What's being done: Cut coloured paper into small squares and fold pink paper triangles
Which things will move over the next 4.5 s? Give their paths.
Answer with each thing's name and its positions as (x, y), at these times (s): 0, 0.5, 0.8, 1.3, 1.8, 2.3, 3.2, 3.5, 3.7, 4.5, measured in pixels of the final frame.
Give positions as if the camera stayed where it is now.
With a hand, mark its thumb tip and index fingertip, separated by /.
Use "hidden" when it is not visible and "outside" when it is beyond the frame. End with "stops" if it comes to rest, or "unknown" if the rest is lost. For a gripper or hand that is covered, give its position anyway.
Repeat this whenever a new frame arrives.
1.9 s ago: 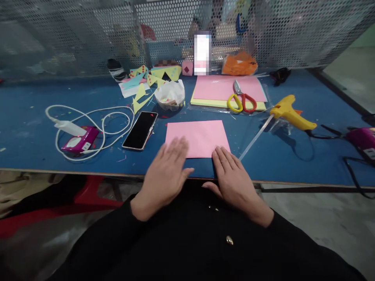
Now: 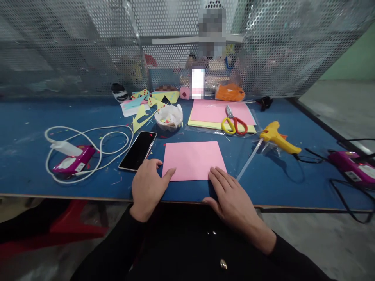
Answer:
single pink paper sheet: (193, 160) (192, 160) (192, 160) (195, 162) (180, 153) (193, 173) (190, 170) (188, 168) (188, 168) (163, 175)
left hand: (172, 166)/(162, 165) (170, 167)/(160, 154) (172, 177)/(169, 167) (175, 195)/(177, 183) (160, 164)/(155, 152) (165, 193)/(178, 185) (169, 192)/(182, 187) (166, 192)/(175, 185) (159, 193)/(166, 189) (142, 174)/(142, 172)
right hand: (202, 195)/(208, 173) (202, 196)/(207, 173) (201, 180)/(201, 167) (180, 147)/(180, 140) (178, 138)/(179, 139) (210, 187)/(199, 185) (200, 188)/(194, 187) (202, 185)/(198, 184) (203, 185)/(198, 185) (211, 175)/(208, 161)

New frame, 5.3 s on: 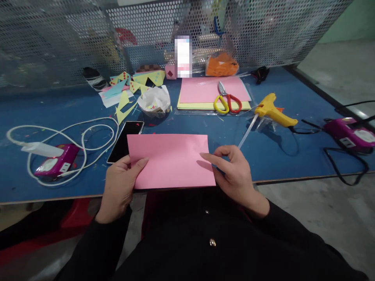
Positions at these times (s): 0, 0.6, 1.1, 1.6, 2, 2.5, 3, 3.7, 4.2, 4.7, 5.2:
single pink paper sheet: (171, 161) (168, 162) (169, 157) (172, 155) (174, 153) (174, 151) (174, 151) (173, 150) (168, 149) (168, 152) (173, 150)
left hand: (149, 157)/(147, 154) (171, 184)/(180, 180) (168, 162)/(166, 166) (169, 153)/(166, 158) (171, 150)/(167, 154) (170, 147)/(167, 152) (171, 147)/(167, 152) (170, 147)/(169, 146) (183, 164)/(181, 150) (200, 192)/(193, 160) (189, 191)/(197, 157)
right hand: (214, 162)/(200, 157) (200, 170)/(195, 166) (206, 161)/(205, 152) (202, 158)/(203, 147) (201, 153)/(204, 145) (203, 150)/(203, 146) (203, 152)/(203, 146) (202, 152)/(203, 146) (202, 156)/(203, 146) (203, 156)/(204, 149) (211, 173)/(208, 158)

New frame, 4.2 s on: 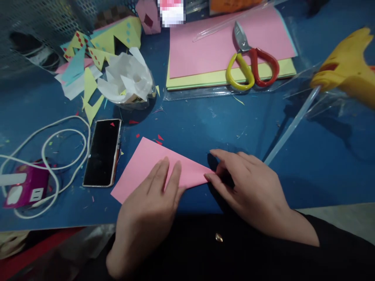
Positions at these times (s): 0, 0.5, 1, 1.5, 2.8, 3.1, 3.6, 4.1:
single pink paper sheet: (157, 166) (159, 170) (163, 171) (159, 170) (150, 180) (149, 179) (150, 180) (145, 180)
left hand: (183, 187)/(178, 164) (209, 222)/(197, 173) (195, 213)/(202, 173) (201, 215)/(198, 171) (217, 224)/(206, 181) (219, 227)/(206, 181) (211, 222)/(174, 163) (205, 207)/(173, 163)
right hand: (209, 171)/(211, 154) (211, 170)/(212, 157) (226, 210)/(221, 185) (220, 221)/(214, 181) (214, 226)/(210, 186) (215, 220)/(207, 188) (213, 215)/(207, 187) (193, 200)/(182, 174)

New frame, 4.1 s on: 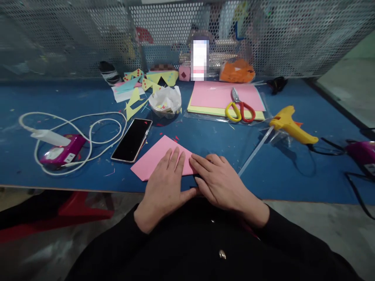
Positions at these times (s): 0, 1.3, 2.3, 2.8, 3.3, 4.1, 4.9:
single pink paper sheet: (163, 158) (166, 162) (168, 160) (168, 157) (169, 149) (195, 115) (207, 95)
left hand: (201, 189)/(184, 154) (157, 199)/(151, 178) (161, 197)/(158, 177) (167, 176)/(173, 169) (174, 161)/(176, 160) (182, 95)/(177, 109) (172, 89)/(172, 104)
right hand: (195, 177)/(189, 161) (200, 175)/(191, 162) (208, 195)/(204, 171) (198, 178)/(197, 174) (192, 157)/(190, 157) (243, 75)/(245, 88) (230, 73)/(229, 86)

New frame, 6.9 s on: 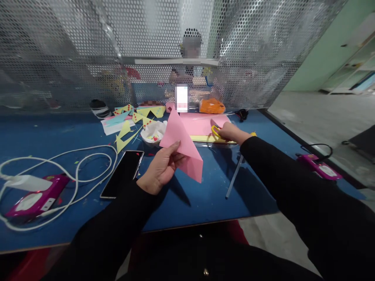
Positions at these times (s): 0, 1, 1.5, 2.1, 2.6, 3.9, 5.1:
single pink paper sheet: (181, 146) (178, 144) (173, 143) (161, 138) (160, 139) (164, 142) (163, 139)
scissors with red and yellow handles: hidden (206, 149) (214, 152) (232, 175) (226, 176) (218, 182) (213, 178)
left hand: (181, 142)/(178, 145) (187, 148)/(183, 152) (186, 149)/(183, 152) (172, 141)/(166, 144) (172, 141)/(167, 144) (176, 145)/(171, 148) (183, 148)/(179, 152)

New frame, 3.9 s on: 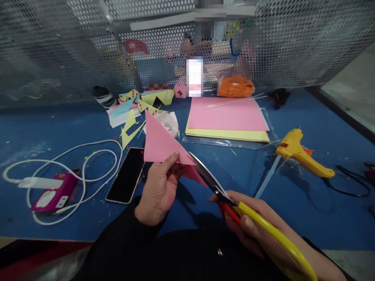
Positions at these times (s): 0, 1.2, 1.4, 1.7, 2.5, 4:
scissors with red and yellow handles: (237, 211) (231, 208) (231, 208) (230, 207) (227, 207) (227, 204)
left hand: (182, 153)/(176, 155) (191, 160)/(185, 163) (191, 159)/(185, 162) (185, 156)/(179, 158) (190, 158)/(186, 160) (196, 163)/(193, 164)
right hand: (236, 217)/(209, 203) (232, 217)/(209, 212) (228, 220)/(207, 212) (226, 220)/(205, 212) (222, 225)/(204, 206) (223, 221)/(208, 207)

